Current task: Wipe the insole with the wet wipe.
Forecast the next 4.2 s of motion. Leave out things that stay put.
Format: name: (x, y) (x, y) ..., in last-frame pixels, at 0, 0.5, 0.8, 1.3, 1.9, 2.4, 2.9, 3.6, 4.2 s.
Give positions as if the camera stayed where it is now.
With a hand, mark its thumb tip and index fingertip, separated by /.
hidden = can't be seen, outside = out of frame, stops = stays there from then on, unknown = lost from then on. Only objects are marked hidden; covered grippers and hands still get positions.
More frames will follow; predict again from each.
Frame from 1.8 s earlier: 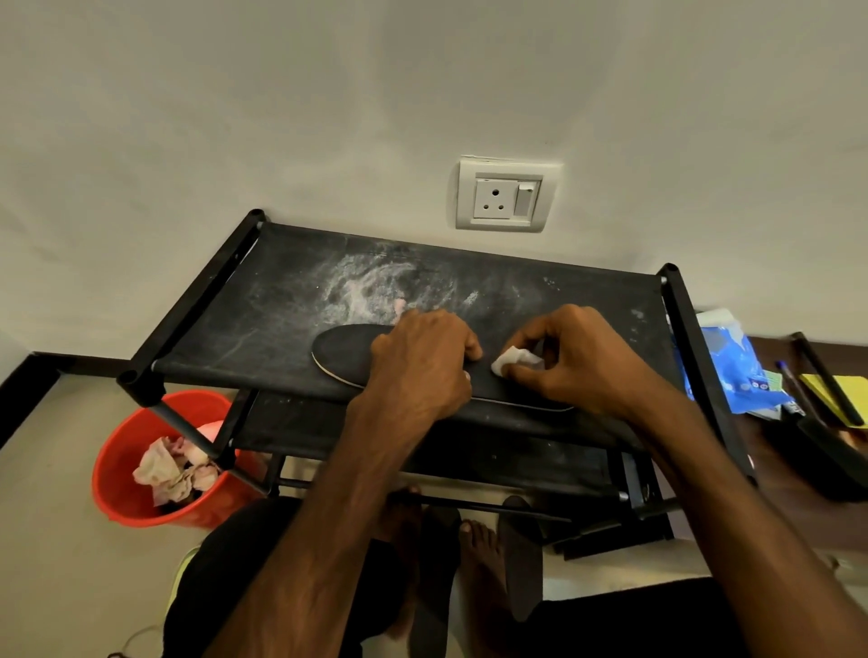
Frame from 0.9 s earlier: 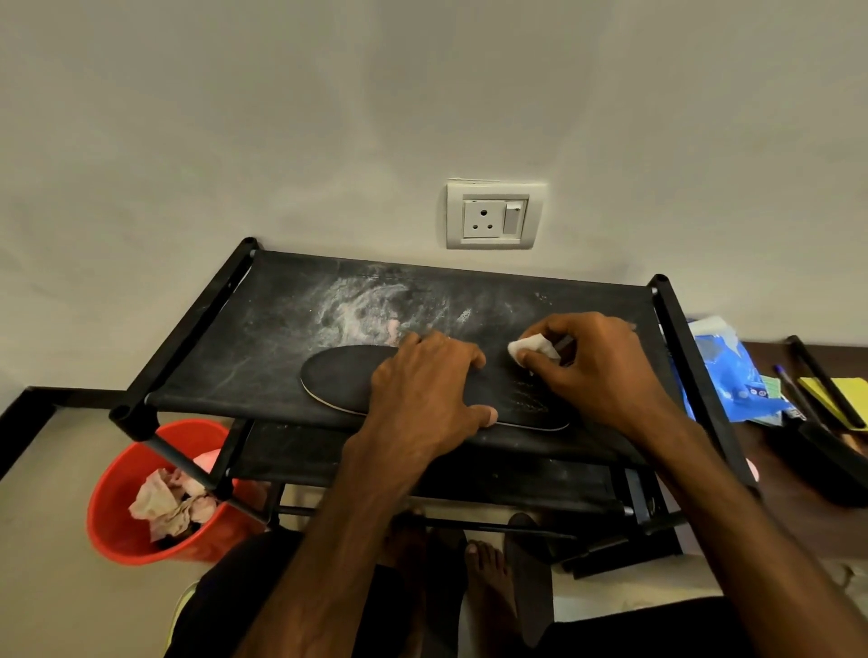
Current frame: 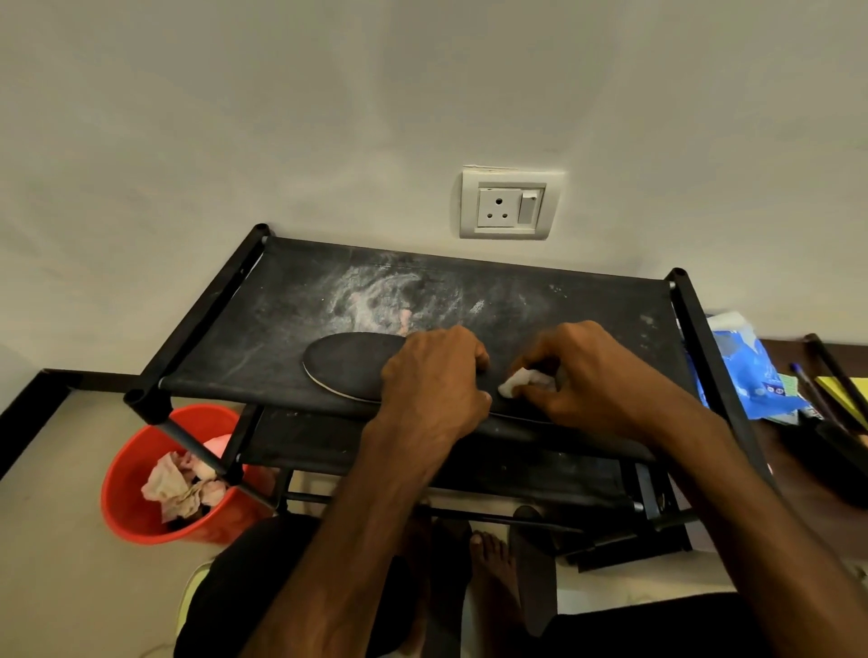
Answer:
folded white wet wipe: (523, 384) (523, 373) (527, 365) (532, 361) (543, 372) (553, 380) (572, 383) (592, 389) (572, 394)
right hand: (516, 387)/(506, 384) (514, 380)/(505, 375) (513, 371)/(510, 361) (520, 368)/(516, 358) (531, 382)/(526, 371) (542, 391)/(535, 380) (557, 393)/(554, 382) (570, 403)/(566, 388) (555, 397)/(552, 391)

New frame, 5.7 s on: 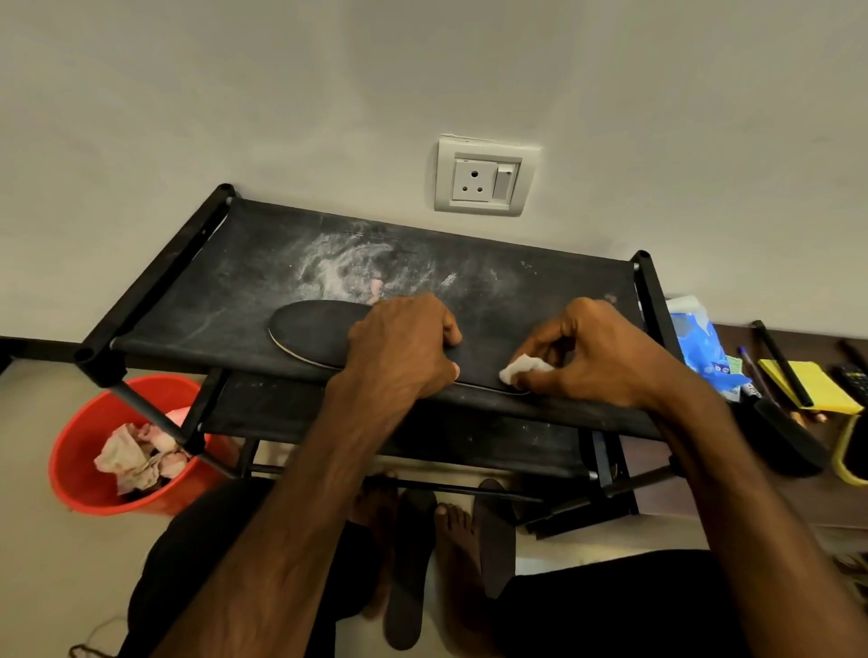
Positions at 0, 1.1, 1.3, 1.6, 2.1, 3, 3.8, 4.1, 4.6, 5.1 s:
plain black insole: (400, 346) (401, 346) (401, 345) (402, 344) (416, 336) (449, 312) (476, 319) (465, 345) (487, 320) (440, 277)
folded white wet wipe: (523, 369) (534, 363) (531, 366) (532, 328) (533, 343) (541, 343) (574, 346) (564, 387) (568, 438) (599, 445)
left hand: (460, 364)/(460, 334) (459, 365)/(460, 337) (459, 364)/(460, 336) (459, 363)/(461, 335) (437, 363)/(463, 332) (453, 336)/(400, 297) (499, 351)/(439, 328) (479, 391)/(438, 365) (483, 430)/(465, 407) (417, 409)/(417, 387)
right hand: (515, 379)/(512, 369) (521, 369)/(520, 361) (520, 373)/(518, 364) (515, 329)/(522, 324) (513, 348)/(523, 342) (524, 339)/(538, 339) (552, 351)/(562, 353) (548, 393)/(557, 390) (550, 446)/(568, 426) (582, 453)/(591, 433)

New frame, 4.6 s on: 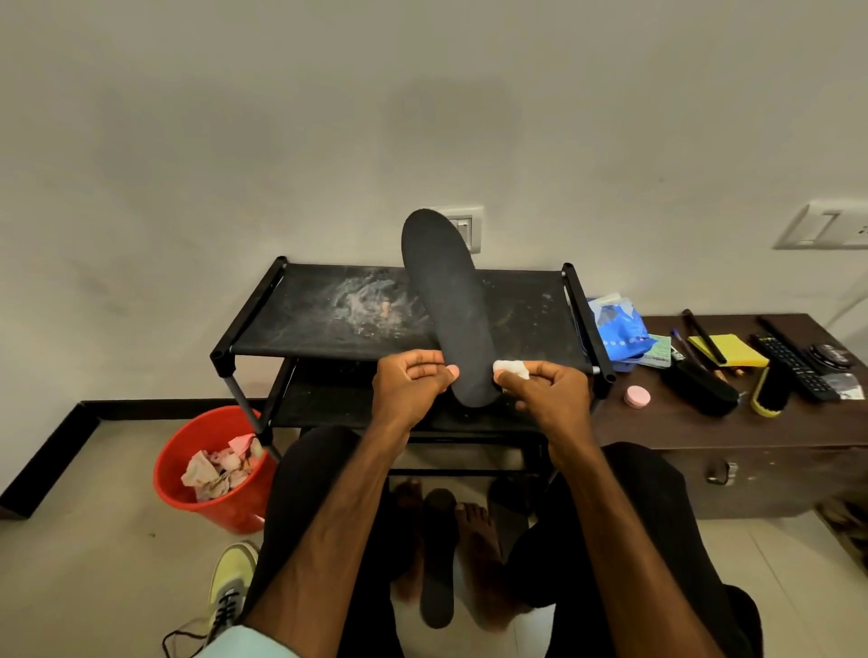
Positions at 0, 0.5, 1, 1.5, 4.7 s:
plain black insole: (450, 305) (409, 270) (395, 308) (366, 524) (390, 528)
black insole with chalk scribbles: hidden hidden (328, 615) (328, 615) (335, 524)
folded white wet wipe: (510, 370) (511, 352) (483, 405) (408, 460) (364, 503)
left hand: (457, 371)/(446, 362) (411, 344)/(409, 332) (363, 418)/(374, 397) (338, 586)/(342, 594) (321, 540)/(313, 541)
right hand: (498, 374)/(511, 366) (500, 355)/(508, 349) (470, 412)/(473, 407) (398, 472)/(402, 457) (352, 511)/(363, 502)

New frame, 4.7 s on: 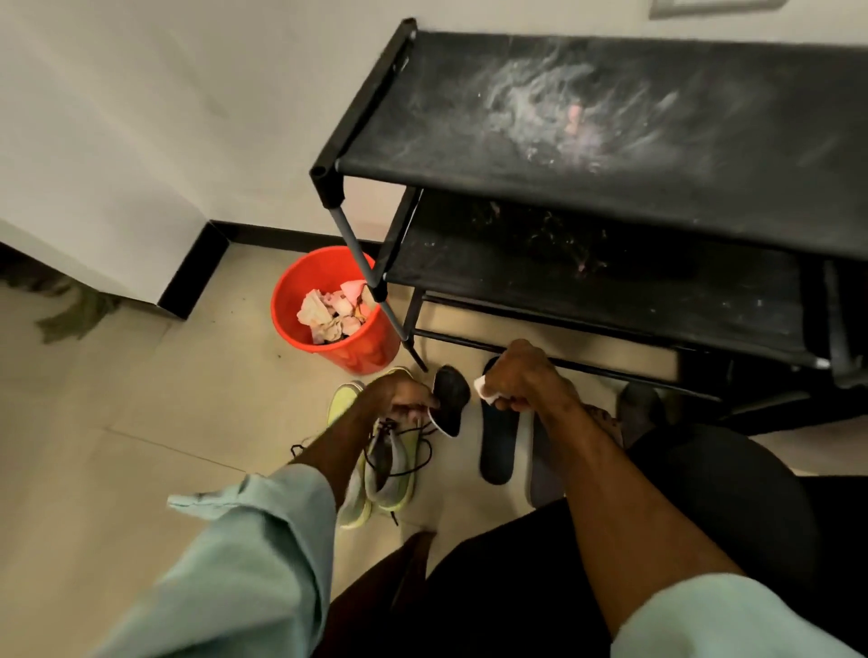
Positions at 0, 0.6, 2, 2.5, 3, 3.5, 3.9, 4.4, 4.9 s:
black insole with chalk scribbles: (449, 400) (405, 354) (732, 99) (727, 124) (741, 150) (771, 151) (771, 150) (771, 151) (764, 157)
folded white wet wipe: (487, 389) (462, 395) (790, 141) (830, 134) outside (741, 107) (703, 121) (651, 112) (628, 128)
left hand: (432, 410)/(425, 411) (402, 264)/(374, 263) (605, 115)/(606, 129) (608, 106)/(587, 20) (596, 65)/(606, 59) (596, 118)/(599, 105) (588, 141)/(607, 123) (605, 168)/(617, 118) (621, 189)/(611, 132)
right hand: (473, 396)/(486, 388) (447, 407)/(456, 387) (777, 155)/(772, 154) (813, 154)/(802, 133) (851, 110)/(848, 94) (723, 111)/(725, 92) (688, 130)/(685, 109) (644, 120)/(635, 101) (612, 139)/(602, 138)

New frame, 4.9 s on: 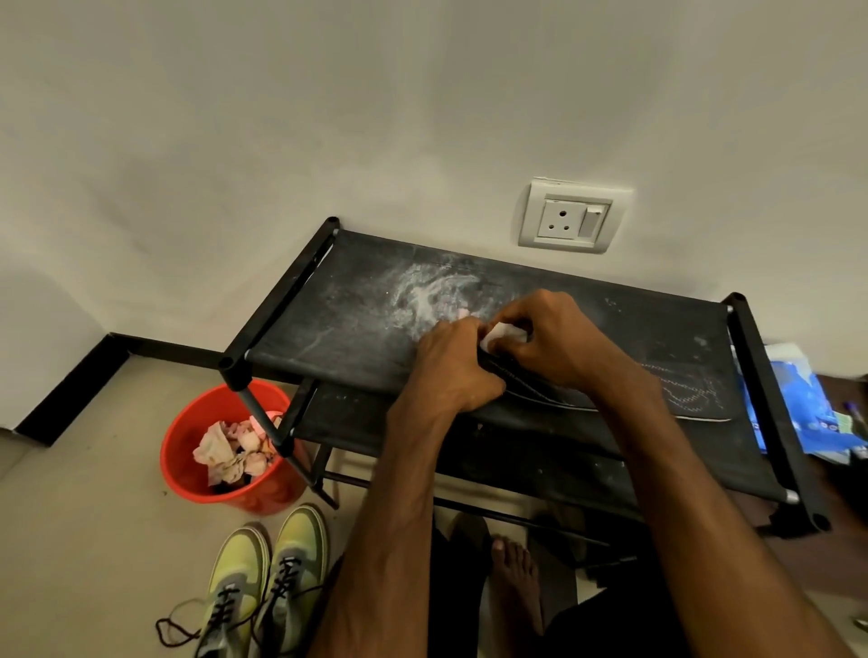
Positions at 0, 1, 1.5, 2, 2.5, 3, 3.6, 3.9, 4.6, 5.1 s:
folded white wet wipe: (503, 336) (499, 340) (536, 302) (511, 331) (518, 354) (520, 359) (519, 337) (547, 311) (524, 326) (529, 328)
left hand: (500, 385)/(492, 334) (498, 383)/(471, 323) (506, 385)/(474, 326) (488, 360)/(489, 332) (496, 357)/(493, 334) (495, 355)/(496, 327) (490, 359)/(496, 328) stops
right hand: (491, 343)/(484, 340) (492, 342)/(479, 339) (523, 306)/(520, 296) (501, 338)/(491, 331) (504, 361)/(494, 352) (508, 364)/(498, 353) (508, 344)/(503, 336) (534, 318)/(533, 304) (510, 332)/(509, 323) (517, 334)/(514, 325)

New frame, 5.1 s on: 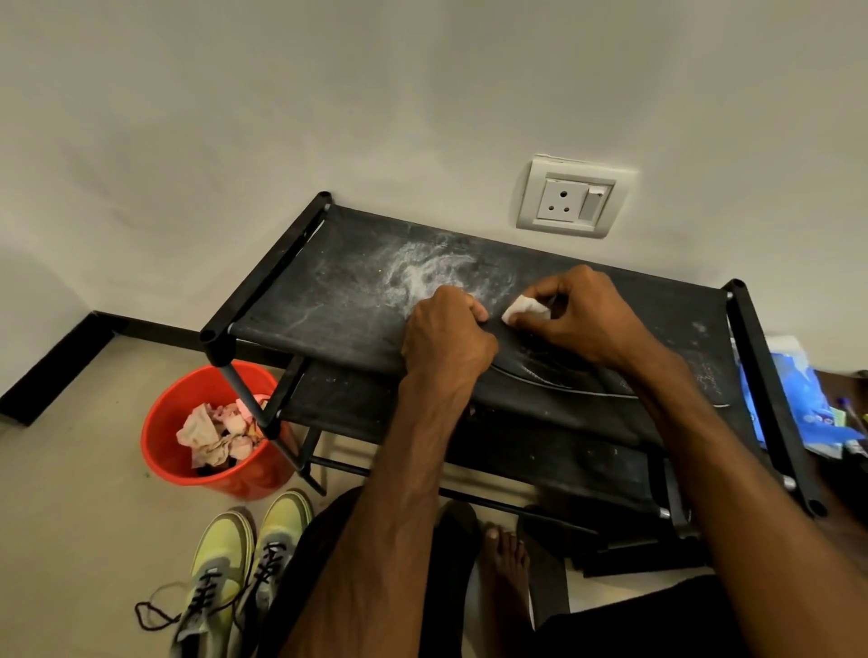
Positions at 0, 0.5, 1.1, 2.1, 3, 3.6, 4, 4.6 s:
folded white wet wipe: (525, 309) (527, 321) (529, 352) (541, 327) (539, 310) (535, 341) (536, 342) (563, 375)
right hand: (512, 316)/(510, 307) (516, 331)/(513, 322) (519, 360)/(518, 359) (532, 335)/(530, 323) (528, 319)/(525, 304) (526, 352)/(519, 344) (524, 350)/(519, 343) (554, 386)/(543, 376)

